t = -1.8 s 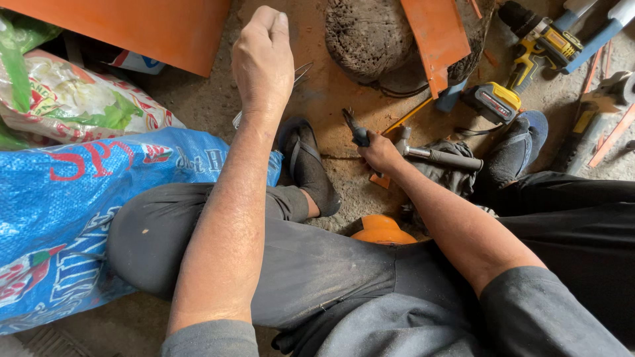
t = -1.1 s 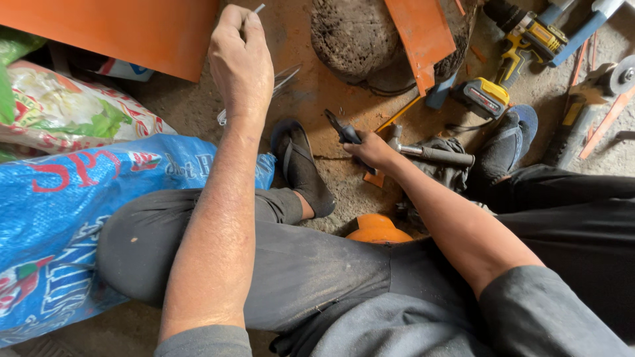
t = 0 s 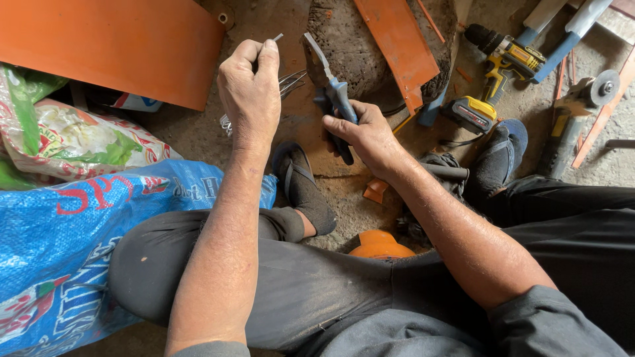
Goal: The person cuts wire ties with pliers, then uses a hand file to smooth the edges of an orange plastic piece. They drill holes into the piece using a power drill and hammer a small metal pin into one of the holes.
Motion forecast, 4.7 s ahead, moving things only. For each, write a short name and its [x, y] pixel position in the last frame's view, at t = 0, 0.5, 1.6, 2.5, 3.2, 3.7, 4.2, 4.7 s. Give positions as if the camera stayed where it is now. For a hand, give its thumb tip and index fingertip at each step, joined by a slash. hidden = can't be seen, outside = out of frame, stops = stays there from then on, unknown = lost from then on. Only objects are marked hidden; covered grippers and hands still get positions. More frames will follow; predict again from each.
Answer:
blue-handled pliers: [333, 93] [324, 87] [333, 93] [347, 155] [333, 129] [346, 76] [350, 84] [338, 96]
coil of silver wire: [282, 89] [233, 116] [241, 106] [272, 100] [273, 103] [281, 102] [292, 102] [229, 122]
left hand: [270, 41]/[274, 71] [286, 49]/[284, 80] [312, 66]/[306, 90] [251, 55]/[255, 77] [254, 50]/[263, 77] [271, 56]/[277, 71] [289, 65]/[297, 75] [294, 58]/[293, 64]
right hand: [325, 118]/[329, 123] [318, 122]/[314, 110] [325, 122]/[327, 118] [348, 170]/[357, 172] [333, 146]/[331, 139] [342, 115]/[341, 91] [341, 111]/[342, 106] [339, 119]/[330, 109]

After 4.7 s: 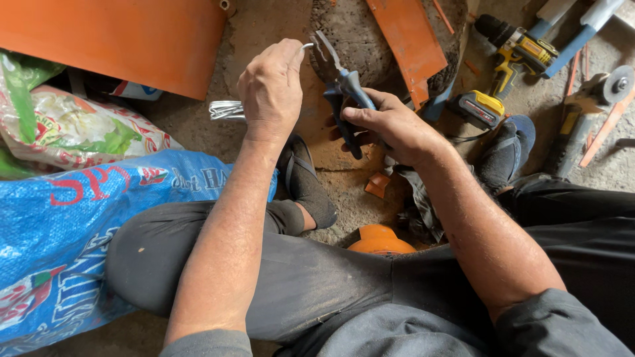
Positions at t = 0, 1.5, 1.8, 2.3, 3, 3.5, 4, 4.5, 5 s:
blue-handled pliers: [344, 87] [356, 91] [344, 89] [348, 82] [343, 74] [353, 70] [343, 74] [339, 74] [345, 77]
coil of silver wire: [233, 111] [221, 86] [215, 89] [302, 122] [307, 121] [308, 109] stops
left hand: [301, 47]/[300, 53] [301, 57]/[300, 66] [301, 47]/[297, 59] [306, 38]/[306, 44] [314, 43]/[313, 47] [311, 40]/[313, 57] [313, 41]/[306, 69] [314, 45]/[309, 70] [316, 47]/[314, 67]
right hand: [345, 110]/[336, 100] [353, 118]/[351, 109] [343, 122]/[339, 112] [342, 116]/[338, 105] [340, 114]/[340, 108] [348, 108]/[338, 93] [339, 115]/[337, 104] [335, 118]/[339, 113] [337, 120]/[335, 107]

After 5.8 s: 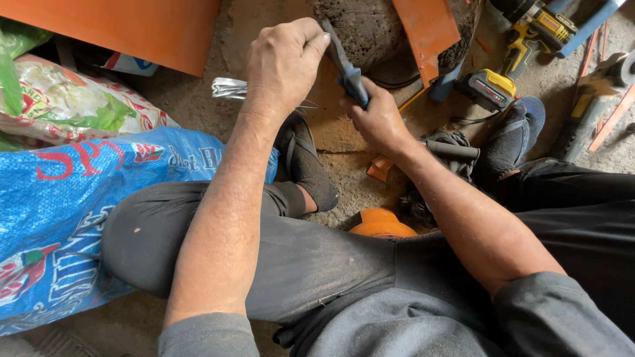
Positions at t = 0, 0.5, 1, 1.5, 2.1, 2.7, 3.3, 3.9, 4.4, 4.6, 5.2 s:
blue-handled pliers: [348, 74] [358, 127] [350, 116] [362, 50] [355, 45] [344, 48] [347, 51] [345, 76] [356, 126] [356, 127] [352, 144]
coil of silver wire: [238, 90] [226, 99] [279, 85] [284, 60] [293, 44] [223, 59] [302, 90] [240, 101] [207, 99] [211, 104] [248, 62]
left hand: [325, 32]/[318, 51] outside/[277, 32] outside/[275, 4] outside/[279, 15] outside/[298, 32] [310, 10]/[304, 48] [316, 16]/[305, 52] [313, 42]/[313, 65] outside/[250, 40] [254, 1]/[252, 42] outside/[170, 10]
right hand: [343, 104]/[345, 87] [360, 145]/[366, 139] [349, 132]/[347, 124] [352, 83]/[354, 80] [348, 85]/[342, 58] [337, 93]/[339, 77] [335, 92]/[341, 79] [337, 104]/[341, 103] [357, 140]/[364, 140] [358, 142]/[366, 143] [358, 154]/[359, 146]

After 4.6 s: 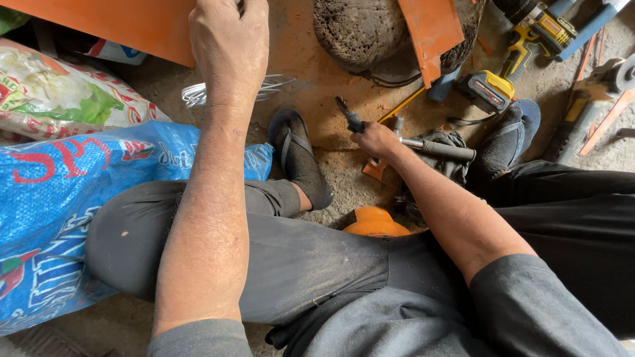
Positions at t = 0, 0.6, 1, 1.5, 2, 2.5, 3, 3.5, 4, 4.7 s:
blue-handled pliers: [353, 121] [348, 139] [342, 143] [359, 153] stops
coil of silver wire: [202, 94] [242, 50] [226, 32] stops
tapered orange plastic panel: [430, 20] [430, 20] [430, 20] [430, 20] [430, 20] [429, 23] [359, 47] [355, 33] [346, 33] [380, 25]
thin orange plastic strip: outside outside outside outside outside outside outside outside outside [433, 19]
left hand: outside/[249, 30] outside [94, 14]/outside [255, 14]/outside [355, 28]/[356, 10] [381, 73]/[374, 63] [352, 58]/[341, 40] [342, 45]/[343, 34] [328, 29]/[329, 36] [357, 26]/[362, 15]
right hand: [354, 137]/[362, 138] [354, 149]/[355, 140] [349, 143]/[359, 139] [368, 128]/[368, 122] [448, 88]/[454, 91] [403, 111]/[405, 104] [367, 155]/[368, 145] [436, 88]/[440, 88] outside [436, 143]/[431, 136]

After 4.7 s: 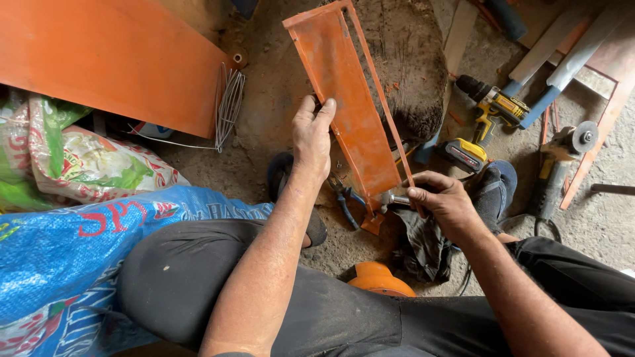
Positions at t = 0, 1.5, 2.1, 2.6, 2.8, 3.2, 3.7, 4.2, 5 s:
tapered orange plastic panel: [345, 103] [347, 113] [345, 111] [345, 125] [351, 126] [374, 129] [385, 134] [389, 138] [402, 139]
thin orange plastic strip: [382, 99] [373, 115] [372, 100] [368, 105] [374, 105] [394, 104] [399, 110] [399, 115] [409, 112]
left hand: [330, 101]/[335, 94] [329, 102]/[331, 90] [313, 91]/[290, 79] [261, 74]/[269, 67] [266, 79]/[271, 70] [285, 88]/[295, 74] [304, 90]/[309, 81] [299, 109]/[309, 84] [316, 107]/[320, 73]
right hand: [409, 189]/[405, 183] [409, 184]/[412, 165] [415, 182]/[413, 162] [423, 178]/[418, 167] [431, 176]/[428, 162] [467, 168]/[467, 148] [486, 161]/[486, 140] [488, 159]/[489, 140] [508, 146]/[510, 133]

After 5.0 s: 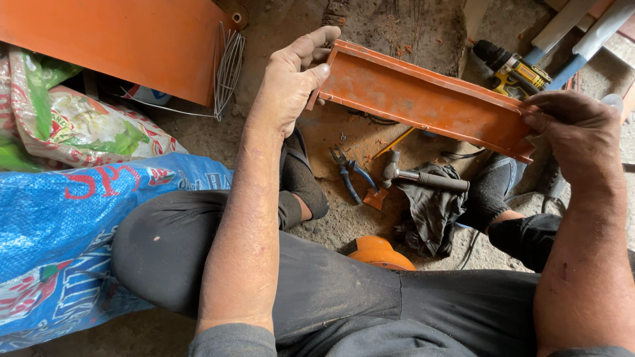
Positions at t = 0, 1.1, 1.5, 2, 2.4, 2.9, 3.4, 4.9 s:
tapered orange plastic panel: [422, 100] [402, 63] [385, 78] [373, 100] [368, 102] [394, 70] [396, 79] [392, 72]
thin orange plastic strip: [429, 74] [398, 42] [389, 59] [385, 89] [382, 93] [409, 60] [406, 68] [404, 60]
yellow and black cordless drill: [507, 81] [507, 81] [507, 81] [507, 81] [507, 81] [507, 81] [507, 81] [522, 84]
left hand: [329, 67]/[336, 29] [316, 51]/[314, 36] [317, 34]/[318, 19] [352, 25]/[349, 23] [358, 25]/[356, 22] [340, 15]/[335, 8] [343, 16]/[341, 17] [339, 10]/[336, 7]
right hand: [527, 118]/[531, 103] [475, 46]/[471, 36] [455, 94]/[455, 90] [408, 161]/[411, 161] [398, 170]/[400, 171] [474, 96]/[473, 94] [476, 119]/[508, 125] [472, 131]/[481, 126]

